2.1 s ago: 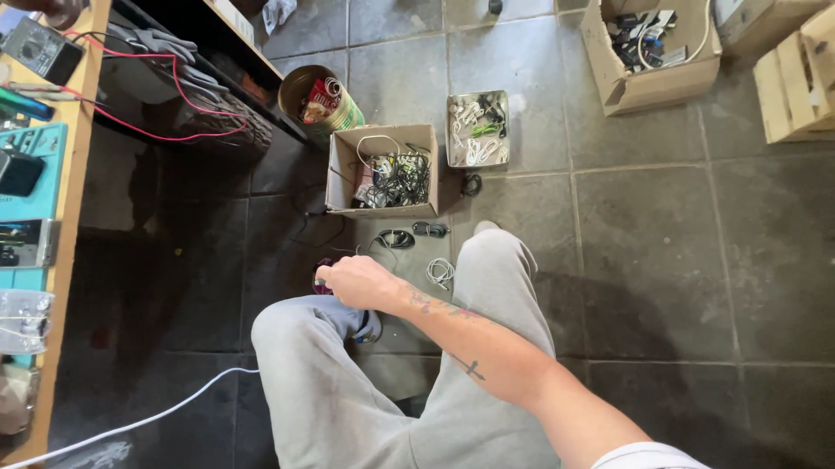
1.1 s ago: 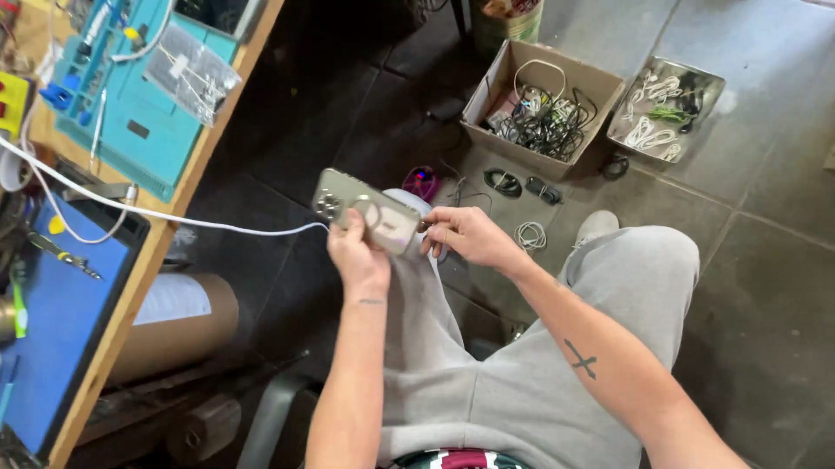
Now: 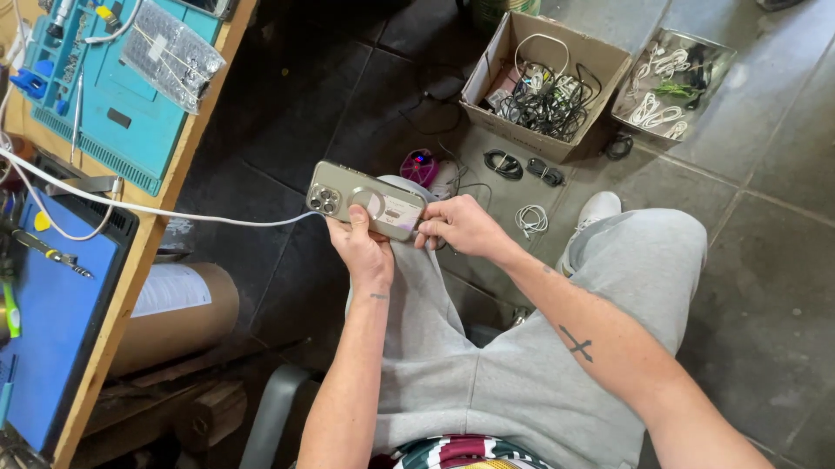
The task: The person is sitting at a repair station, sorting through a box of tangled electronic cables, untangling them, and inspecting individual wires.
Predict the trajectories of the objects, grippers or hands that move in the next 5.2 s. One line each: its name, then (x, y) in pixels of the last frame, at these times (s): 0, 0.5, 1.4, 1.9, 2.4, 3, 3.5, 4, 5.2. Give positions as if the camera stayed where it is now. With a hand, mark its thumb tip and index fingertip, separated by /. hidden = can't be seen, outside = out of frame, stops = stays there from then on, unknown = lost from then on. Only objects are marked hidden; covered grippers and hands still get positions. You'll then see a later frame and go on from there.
gray smartphone in clear case: (367, 202) (339, 209) (348, 208) (349, 207) (348, 207) (348, 207) (349, 207) (360, 210) (133, 122)
thin black charging cable: (463, 182) (453, 196) (456, 204) (457, 202) (457, 203) (457, 203) (458, 203) (459, 200) (471, 201)
left hand: (353, 202)/(336, 192) (318, 210)/(312, 201) (329, 209)/(323, 200) (329, 209)/(322, 199) (328, 208)/(321, 197) (330, 209)/(322, 198) (330, 209)/(323, 197) (343, 211)/(336, 200) (130, 121)/(127, 146)
right hand: (419, 229)/(415, 236) (425, 277)/(426, 252) (422, 272)/(427, 249) (422, 271)/(426, 249) (422, 272)/(426, 249) (421, 273)/(426, 252) (423, 271)/(428, 252) (405, 236)/(408, 255) (459, 161)/(450, 183)

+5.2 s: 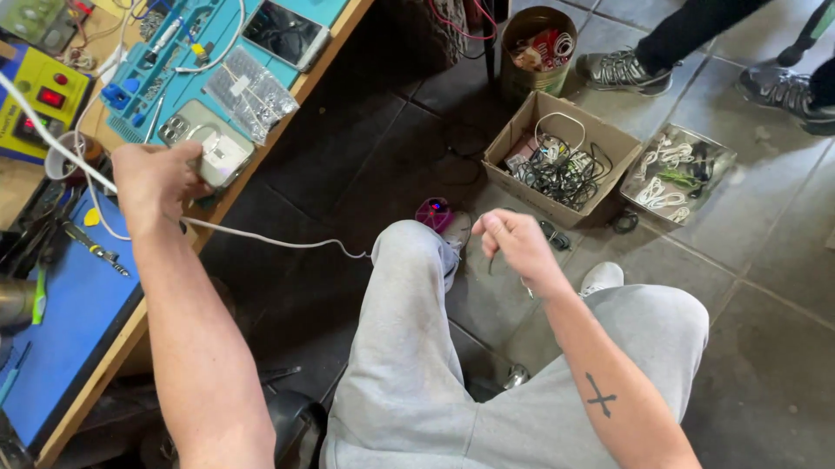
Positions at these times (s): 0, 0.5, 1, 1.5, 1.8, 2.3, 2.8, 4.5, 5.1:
thin black charging cable: (493, 254) (542, 172) (559, 169) (491, 212) (485, 219) (489, 235) (490, 226) (461, 166) (461, 166)
green spray bottle with blue base: hidden hidden hidden (503, 268) (464, 198) (471, 220) (481, 239) hidden (504, 267)
coiled white cable: (536, 281) (536, 281) (536, 281) (536, 281) (536, 281) (536, 281) (536, 281) (523, 288) (457, 160)
left hand: (199, 141)/(192, 162) (287, 70)/(296, 68) outside (512, 237)/(506, 262) (468, 190)/(471, 208) (470, 216)/(476, 226) (470, 244)/(486, 243) (502, 276)/(490, 284) (514, 258)/(495, 269)
right hand: (486, 217)/(476, 235) (550, 168)/(540, 162) (565, 161)/(560, 147) (493, 217)/(496, 224) (455, 225)/(451, 219) (441, 235)/(449, 237) (448, 231)/(450, 225) (516, 301)/(517, 305) (458, 225)/(453, 213)

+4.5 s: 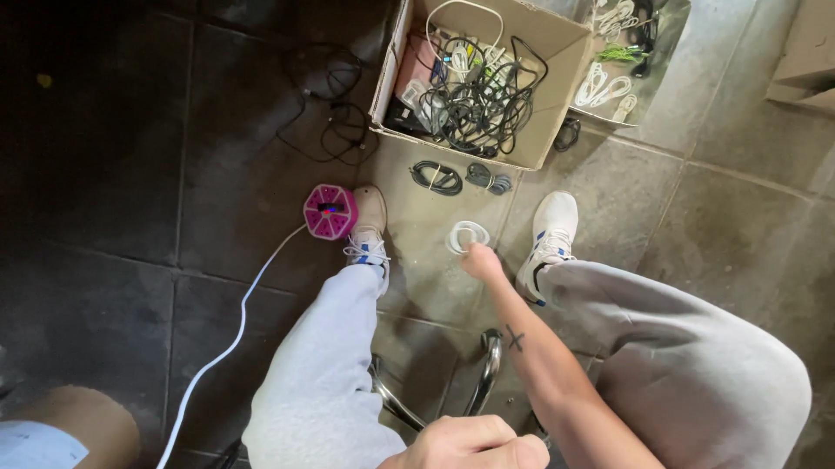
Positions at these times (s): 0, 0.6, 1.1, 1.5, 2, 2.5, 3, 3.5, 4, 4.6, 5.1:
coiled white cable: (467, 238) (327, 118) stops
thick black cable: hidden hidden hidden hidden hidden (507, 132) (478, 123) (509, 114) (565, 126) (550, 167) (570, 105)
left hand: (527, 457)/outside (547, 447)/outside outside unknown
right hand: (465, 257)/(465, 257) (377, 235)/(360, 213) (469, 285)/(459, 249) (469, 266)/(466, 236) (459, 285)/(477, 268) (476, 284)/(485, 293) (527, 263)/(516, 262) (521, 247)/(515, 243) (658, 158)/(672, 95) (552, 176)/(543, 180) (688, 145)/(626, 154)

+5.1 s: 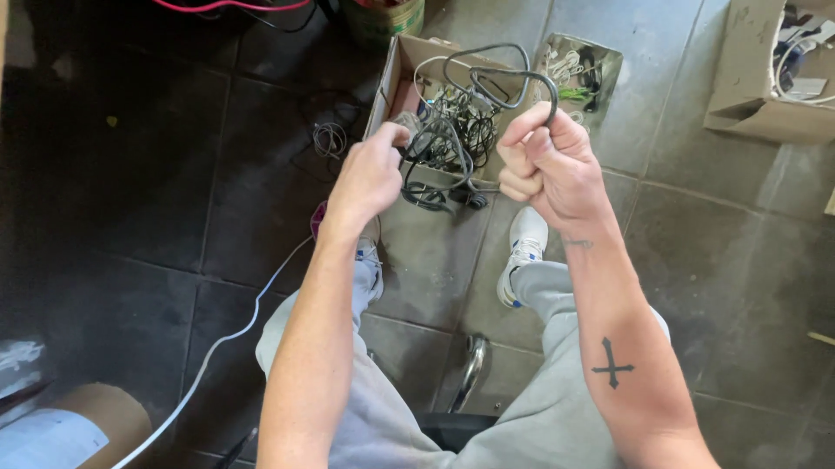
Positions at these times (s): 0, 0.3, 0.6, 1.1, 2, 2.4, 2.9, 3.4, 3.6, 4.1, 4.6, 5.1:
thick black cable: (483, 111) (474, 134) (475, 158) (487, 118) (450, 192) (487, 133) (486, 111) (444, 132) (420, 124) (402, 182) (496, 168) (524, 128)
left hand: (390, 153)/(408, 134) (427, 153)/(415, 141) (447, 139)/(419, 103) (418, 102)/(445, 92) (415, 103)/(423, 131) (446, 134)/(490, 151) (466, 132)/(448, 177) (421, 95)/(455, 108) (379, 90)/(420, 69) (443, 124)/(400, 119) (464, 245)/(432, 200) (460, 209)/(438, 219)
right hand: (541, 129)/(509, 138) (517, 168)/(485, 180) (510, 197)/(493, 220) (533, 152)/(538, 159) (489, 212)/(461, 208) (559, 143)/(538, 126) (549, 133)/(539, 120) (546, 127)/(530, 131) (476, 177)/(462, 190) (424, 255)/(416, 256) (535, 156)/(515, 126) (608, 119)/(597, 95)

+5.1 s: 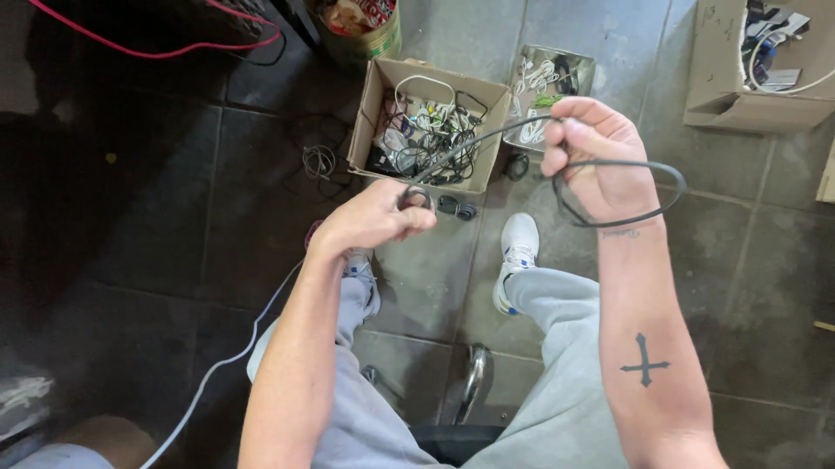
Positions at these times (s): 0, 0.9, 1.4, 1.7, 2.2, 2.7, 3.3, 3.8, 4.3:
thick black cable: (489, 141) (356, 189) (474, 144) (473, 177) (414, 176) (373, 166) (333, 172) (413, 212) (444, 225)
left hand: (434, 222)/(414, 233) (368, 121)/(350, 125) (429, 244)/(410, 212) (419, 238)/(408, 218) (424, 197)/(416, 202) (360, 131)/(394, 154) (365, 141)/(338, 121) (413, 177)/(388, 206) (446, 247)/(463, 241)
right hand: (566, 128)/(554, 106) (417, 231)/(420, 246) (543, 109)/(533, 112) (630, 84)/(632, 84) (544, 120)/(550, 69) (424, 169)/(425, 198) (383, 292)/(353, 265) (520, 116)/(476, 97) (576, 114)/(575, 97)

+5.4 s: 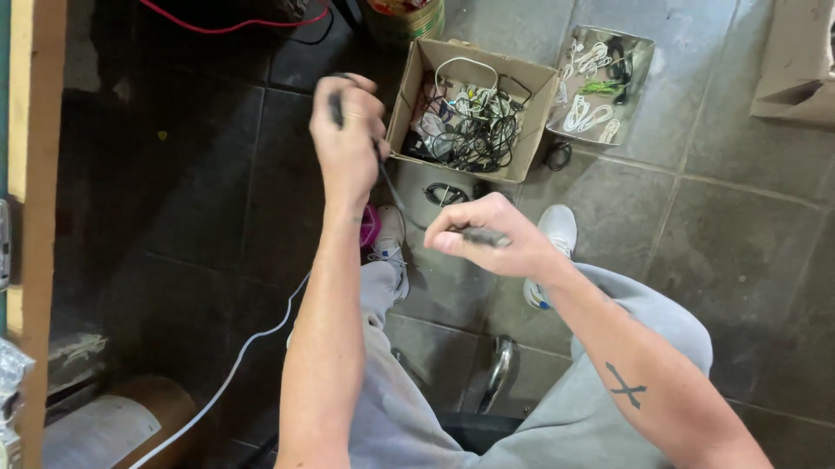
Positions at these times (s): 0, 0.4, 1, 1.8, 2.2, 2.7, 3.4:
thick black cable: (372, 150) (466, 186) (468, 188) (475, 198) (498, 190) (527, 174) (506, 191)
left hand: (356, 86)/(365, 94) (480, 218)/(482, 204) (461, 219)/(488, 174) (463, 232)/(480, 170) (508, 231)/(495, 215) (548, 223)/(534, 209) (514, 226)/(507, 231)
right hand: (433, 241)/(433, 251) (497, 152)/(492, 154) (476, 176)/(474, 165) (459, 220)/(454, 192) (476, 191)/(481, 178) (575, 125)/(542, 106) (484, 148)/(473, 157)

